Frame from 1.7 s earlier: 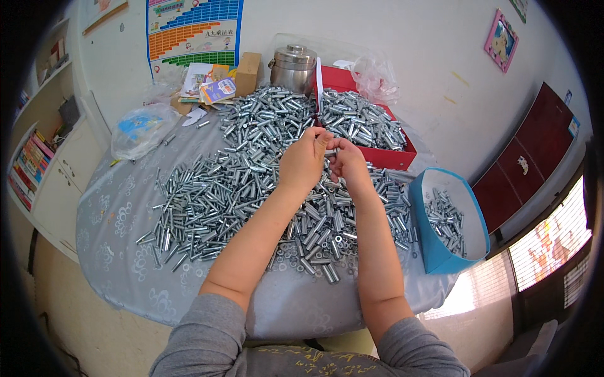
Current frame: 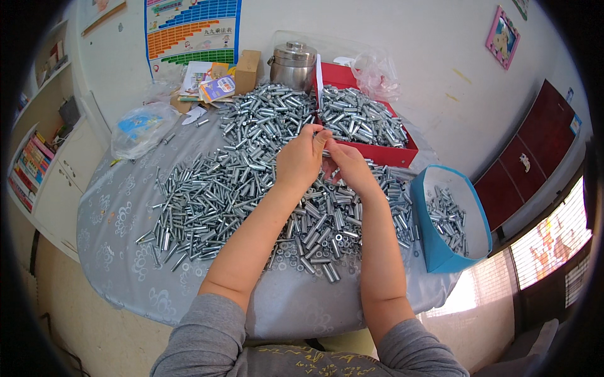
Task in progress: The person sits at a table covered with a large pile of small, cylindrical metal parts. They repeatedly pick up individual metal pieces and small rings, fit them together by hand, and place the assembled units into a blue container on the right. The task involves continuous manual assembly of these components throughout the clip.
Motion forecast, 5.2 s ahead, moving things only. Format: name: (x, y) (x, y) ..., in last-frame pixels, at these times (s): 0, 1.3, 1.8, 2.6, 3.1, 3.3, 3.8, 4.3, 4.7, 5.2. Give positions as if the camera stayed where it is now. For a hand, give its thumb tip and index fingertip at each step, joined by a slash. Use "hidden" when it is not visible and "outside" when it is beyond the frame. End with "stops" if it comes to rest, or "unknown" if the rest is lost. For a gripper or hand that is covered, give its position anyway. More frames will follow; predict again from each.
silver expansion bolt: hidden hidden hidden (389, 145) (317, 126) (310, 132) (296, 125) hidden hidden hidden
left hand: (329, 131)/(317, 131) (333, 135)/(313, 151) (345, 142)/(331, 153) (342, 129)/(337, 148) (310, 138)/(324, 96) (308, 141)/(323, 126) (262, 116)/(304, 128) (333, 146)/(321, 113) (336, 143)/(320, 117) (339, 141)/(319, 122)
right hand: (332, 139)/(322, 158) (450, 181)/(454, 180) (435, 193)/(438, 190) (393, 143)/(385, 142) (330, 117)/(321, 124) (323, 124)/(321, 144) (318, 139)/(325, 158) (330, 134)/(335, 148) (333, 138)/(327, 141) (333, 136)/(328, 139)

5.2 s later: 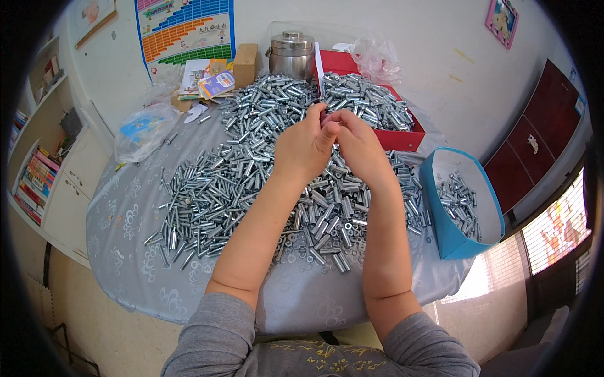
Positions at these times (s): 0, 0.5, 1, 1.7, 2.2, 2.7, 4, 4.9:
silver expansion bolt: hidden hidden hidden hidden hidden hidden (447, 179) (340, 111)
left hand: (339, 125)/(320, 108) (338, 122)/(323, 117) (335, 122)/(320, 119) (338, 122)/(320, 121) (333, 122)/(318, 121) (333, 121)/(319, 121) (340, 126)/(326, 143) (309, 98)/(326, 91)
right hand: (335, 121)/(330, 126) (337, 125)/(332, 131) (336, 127)/(330, 132) (339, 127)/(335, 130) (327, 135)/(326, 138) (321, 142)/(318, 143) (447, 183)/(449, 181) (337, 108)/(337, 107)

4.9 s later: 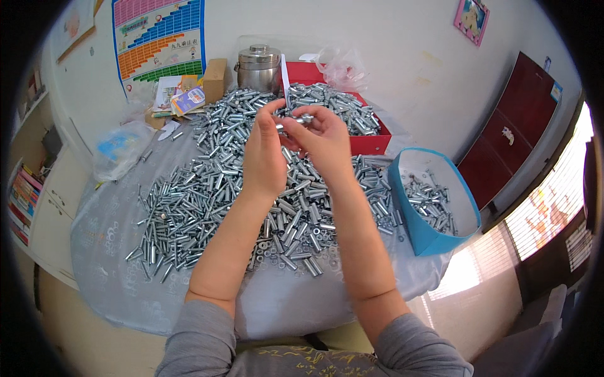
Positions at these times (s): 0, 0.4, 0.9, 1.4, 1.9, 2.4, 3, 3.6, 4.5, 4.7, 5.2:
silver expansion bolt: (293, 122) (280, 129) (285, 132) (289, 135) (293, 137) (297, 134) (298, 120) (301, 129) (296, 137) stops
left hand: (259, 113)/(280, 104) (266, 108)/(259, 109) (306, 134)/(271, 108) (295, 127)/(274, 115) (289, 124)/(275, 119) (297, 123)/(286, 120) (302, 112)/(297, 123) (295, 109)/(289, 123) (290, 112)/(283, 133) (288, 111)/(282, 134) (293, 115)/(283, 134)
right hand: (290, 119)/(291, 118) (269, 128)/(265, 132) (289, 126)/(290, 151) (291, 127)/(282, 143) (303, 126)/(298, 121) (307, 135)/(295, 138) (303, 125)/(298, 134) (302, 129)/(292, 129) (290, 137)/(280, 143) (296, 134)/(286, 136) (301, 134)/(295, 141)

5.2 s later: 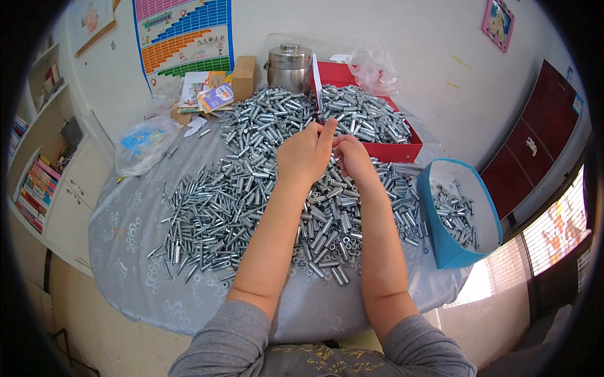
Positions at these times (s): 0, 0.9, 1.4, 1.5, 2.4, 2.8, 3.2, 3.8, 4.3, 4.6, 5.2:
silver expansion bolt: hidden hidden hidden hidden hidden hidden hidden hidden hidden (436, 189) (403, 145)
left hand: (333, 122)/(320, 140) (334, 122)/(322, 144) (336, 125)/(327, 146) (327, 121)/(318, 143) (331, 120)/(319, 132) (339, 123)/(327, 132) (329, 127)/(324, 132) (312, 123)/(295, 134) (353, 130)/(342, 132) (358, 139)/(351, 141) (358, 138)/(365, 142)
right hand: (337, 140)/(330, 147) (327, 147)/(323, 151) (333, 161)/(333, 165) (342, 161)/(342, 163) (335, 160)/(335, 160) (330, 155)/(328, 153) (330, 161)/(330, 160) (375, 158)/(380, 148) (450, 194)/(453, 191) (436, 193)/(442, 191) (409, 150)/(394, 142)

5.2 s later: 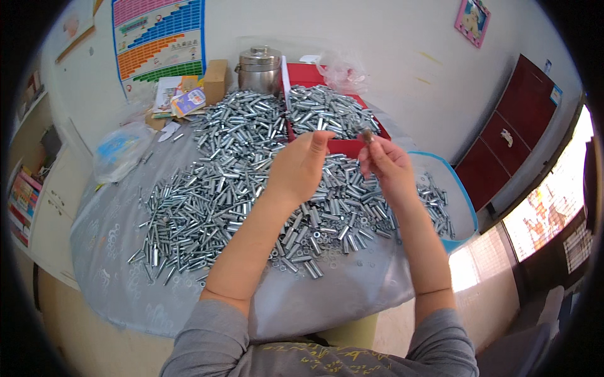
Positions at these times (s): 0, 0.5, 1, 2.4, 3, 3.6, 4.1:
silver expansion bolt: (367, 139) (294, 129) (294, 136) hidden (308, 138) (312, 136) hidden
left hand: (319, 133)/(330, 138) (268, 123)/(313, 128) (255, 114)/(299, 148) (315, 134)/(293, 157) (321, 138)/(296, 160) (316, 133)/(294, 159) (317, 134)/(295, 161)
right hand: (373, 144)/(359, 137) (300, 135)/(297, 139) (383, 111)/(365, 137) (317, 139)/(309, 139) (312, 138)/(308, 141) (315, 141)/(306, 135) (313, 137)/(305, 142)

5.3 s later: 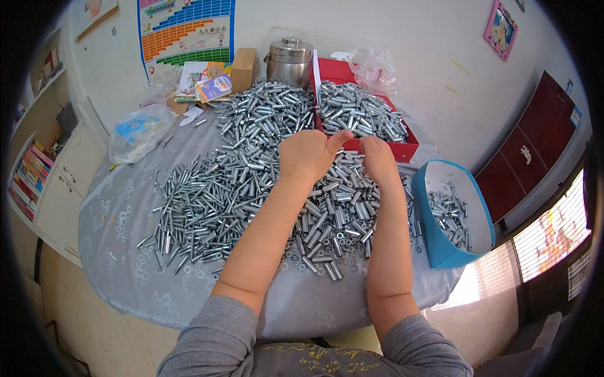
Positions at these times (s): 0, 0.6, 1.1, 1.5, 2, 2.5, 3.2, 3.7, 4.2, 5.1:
silver expansion bolt: hidden hidden hidden hidden hidden (447, 209) (411, 135) (306, 121) hidden hidden
left hand: (351, 131)/(320, 158) (338, 127)/(307, 134) (341, 143)/(311, 155) (339, 148)/(317, 154) (342, 149)/(321, 155) (344, 151)/(323, 155) (353, 135)/(349, 147) (267, 106)/(320, 129) (339, 128)/(329, 153) (340, 117)/(330, 152)
right hand: (354, 140)/(358, 147) (345, 153)/(348, 159) (439, 176)/(444, 174) (430, 200)/(431, 194) (440, 202)/(441, 199) (446, 211)/(450, 211) (407, 138)/(395, 136) (332, 120)/(327, 142) (347, 125)/(350, 151) (347, 132)/(340, 131)

